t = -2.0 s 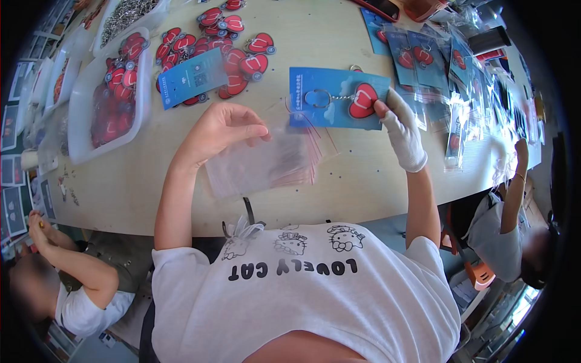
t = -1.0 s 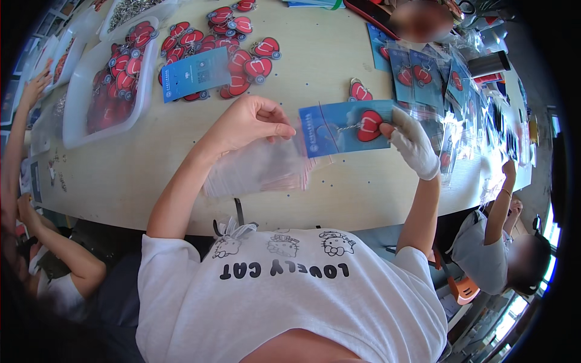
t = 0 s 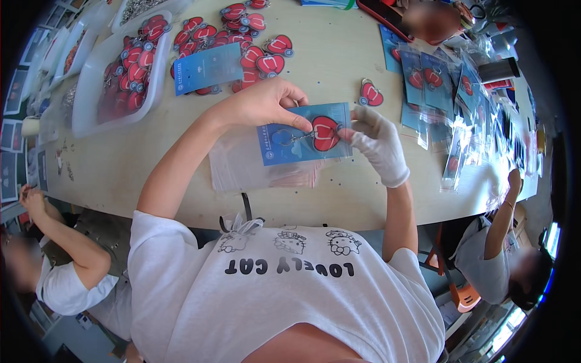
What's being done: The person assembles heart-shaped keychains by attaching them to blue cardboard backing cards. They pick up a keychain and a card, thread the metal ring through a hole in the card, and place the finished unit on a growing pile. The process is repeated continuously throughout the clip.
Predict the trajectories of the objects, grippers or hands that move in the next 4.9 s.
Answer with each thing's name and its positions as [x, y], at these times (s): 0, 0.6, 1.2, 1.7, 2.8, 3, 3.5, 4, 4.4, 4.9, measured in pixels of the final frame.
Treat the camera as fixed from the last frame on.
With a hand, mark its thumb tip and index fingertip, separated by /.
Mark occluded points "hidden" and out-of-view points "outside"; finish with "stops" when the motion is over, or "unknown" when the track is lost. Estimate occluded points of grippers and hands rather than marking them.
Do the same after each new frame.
blue card with heart keychain: [304, 133] [305, 131] [430, 87] stops
blue card with heart keychain: [392, 49] [392, 49] [392, 49] [384, 48] [328, 17] [317, 12] [314, 25] [354, 72] [341, 83] [331, 95]
clear plastic bag: [298, 135] [305, 130] [431, 93] stops
left hand: [308, 129]/[300, 121] [336, 125]/[326, 117] [386, 26]/[381, 24] [382, 35]/[376, 35] outside outside outside [286, 145]/[282, 118] [287, 141]/[283, 129] [299, 144]/[295, 140]
right hand: [345, 129]/[342, 124] [369, 136]/[367, 123] [456, 101]/[468, 91] [382, 88]/[385, 72] [320, 68]/[361, 44] [334, 64]/[363, 50] [336, 76]/[358, 62] [374, 99]/[365, 99] [364, 107]/[357, 104] [356, 119]/[350, 112]

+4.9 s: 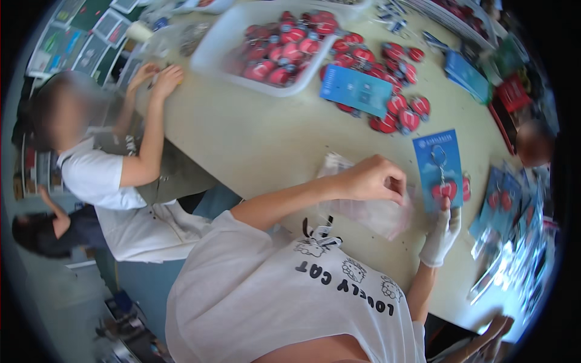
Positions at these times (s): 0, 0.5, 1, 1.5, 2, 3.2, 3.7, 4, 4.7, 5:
blue card with heart keychain: [438, 170] [446, 176] [443, 189] [397, 195] [395, 204] [507, 201] stops
blue backing card: [356, 90] [356, 90] [356, 90] [356, 90] [356, 90] [356, 90] [356, 90] [356, 90] [376, 69] [397, 145]
red heart keychain: [466, 187] [466, 187] [466, 187] [466, 187] [466, 187] [461, 164] [404, 152] [425, 152] [450, 180] [435, 188]
clear plastic bag: [377, 195] [382, 171] [386, 173] [391, 193] [396, 204] [506, 207] stops
left hand: [399, 198]/[397, 193] [385, 166]/[383, 167] [386, 173]/[384, 172] [400, 191]/[397, 186] [406, 206]/[404, 198] [463, 166]/[465, 160] [395, 135]/[407, 134] [376, 129]/[387, 126] [369, 85]/[378, 90] [417, 131]/[428, 149]
right hand: [448, 201]/[444, 191] [472, 201]/[468, 193] [472, 205]/[467, 198] [421, 207]/[422, 199] [439, 218]/[438, 212] [461, 193]/[474, 169] [411, 169]/[411, 158] [446, 159]/[439, 146] [457, 161]/[449, 154] [437, 163]/[438, 134]

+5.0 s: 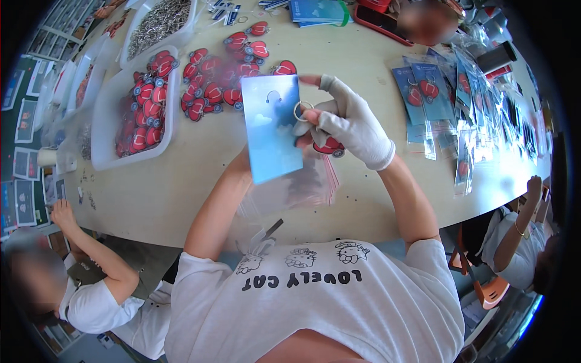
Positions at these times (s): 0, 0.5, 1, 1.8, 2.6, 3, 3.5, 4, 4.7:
blue backing card: [272, 127] [300, 103] [297, 86] [281, 69] [338, 97] [349, 117] [350, 132] [310, 154] [309, 159]
red heart keychain: [327, 141] [330, 121] [325, 122] [305, 89] [357, 110] [369, 118] [372, 126] [323, 146] [324, 152]
clear plastic bag: hidden hidden hidden [283, 179] [284, 173] [280, 165] [288, 156] [301, 157] [308, 162]
left hand: [282, 102]/[306, 107] [281, 96]/[284, 84] [288, 81]/[283, 73] [247, 53]/[256, 46] [297, 162]/[289, 151] [287, 149]/[284, 147] [294, 143]/[292, 142] [322, 150]/[317, 144] [343, 145]/[337, 138]
right hand: [317, 116]/[306, 88] [316, 88]/[313, 72] [310, 85]/[308, 79] [310, 101]/[310, 95] [364, 126]/[361, 125] [379, 126]/[373, 118] [383, 131]/[374, 122] [343, 149]/[339, 142] [357, 147]/[357, 142]

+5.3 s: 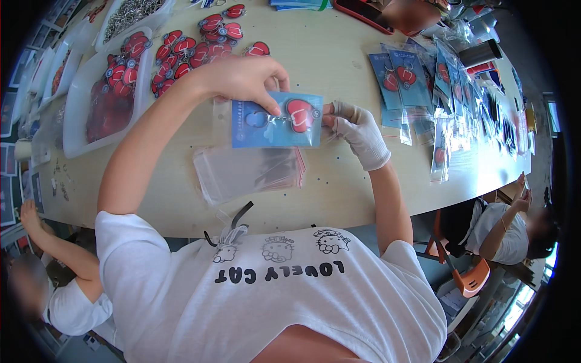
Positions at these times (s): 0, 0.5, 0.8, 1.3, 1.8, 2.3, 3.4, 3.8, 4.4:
blue backing card: [276, 121] [285, 121] [290, 119] [283, 122] [301, 115] [303, 125] [295, 121] [281, 134] [271, 143]
red heart keychain: [297, 115] [305, 116] [308, 112] [304, 116] [318, 112] [320, 131] [310, 124] [298, 131] [288, 150]
clear plastic bag: [271, 121] [280, 122] [288, 119] [281, 122] [292, 116] [267, 123] [264, 125] [270, 136] [269, 143]
left hand: [276, 117]/[279, 99] [289, 117]/[291, 102] [289, 113]/[296, 101] [270, 112]/[274, 99] [272, 120]/[280, 104] [264, 121]/[269, 116] [266, 122]/[271, 112] [281, 125]/[284, 119] [298, 127]/[299, 120]
right hand: [330, 118]/[322, 113] [332, 122]/[325, 99] [339, 117]/[349, 92] [328, 116]/[330, 115] [349, 117]/[346, 88] [348, 147]/[340, 122] [334, 120]/[339, 103] [331, 123]/[326, 121] [332, 130]/[323, 122]

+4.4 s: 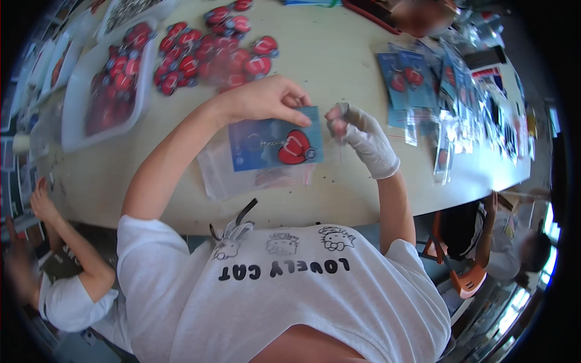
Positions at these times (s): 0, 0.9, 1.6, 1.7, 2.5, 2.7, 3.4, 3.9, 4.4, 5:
blue backing card: [276, 140] [384, 91] [418, 68] stops
red heart keychain: [292, 147] [380, 106] [415, 65] stops
clear plastic bag: [274, 140] [382, 90] [420, 74] stops
stack of clear plastic bags: [254, 174] [254, 174] [254, 174] [254, 174] [254, 174] [254, 174] [254, 174] [257, 174] [259, 162] [282, 79]
left hand: [305, 124]/[305, 117] [353, 59]/[372, 39] [402, 136]/[424, 97] unknown
right hand: [338, 128]/[330, 119] [412, 135]/[405, 125] [431, 158]/[458, 145] [428, 159]/[456, 145] [477, 87]/[491, 86] [425, 67]/[434, 44] [237, 52]/[233, 20] [279, 180]/[272, 137] [291, 159]/[290, 147] [319, 89]/[312, 63]

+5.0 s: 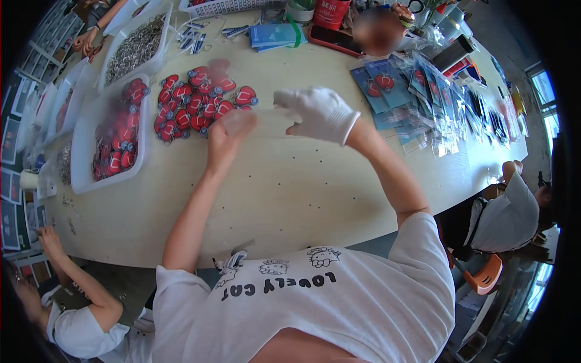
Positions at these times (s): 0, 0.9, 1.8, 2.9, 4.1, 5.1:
stack of clear plastic bags: [263, 122] [322, 78] [356, 36] [332, 38] stops
stack of blue backing cards: [276, 35] [276, 35] [276, 35] [263, 18] [264, 184] [251, 185]
blue backing card: hidden hidden hidden hidden [269, 181] [283, 183]
left hand: [254, 128]/[250, 115] [288, 79]/[287, 70] [337, 38]/[334, 25] [225, 133]/[229, 126] [264, 187]/[235, 146] [256, 178]/[235, 148]
right hand: [295, 127]/[286, 104] [354, 90]/[353, 81] [344, 34]/[364, 27] [272, 31]/outside [272, 168]/[280, 149] [302, 142]/[299, 145]

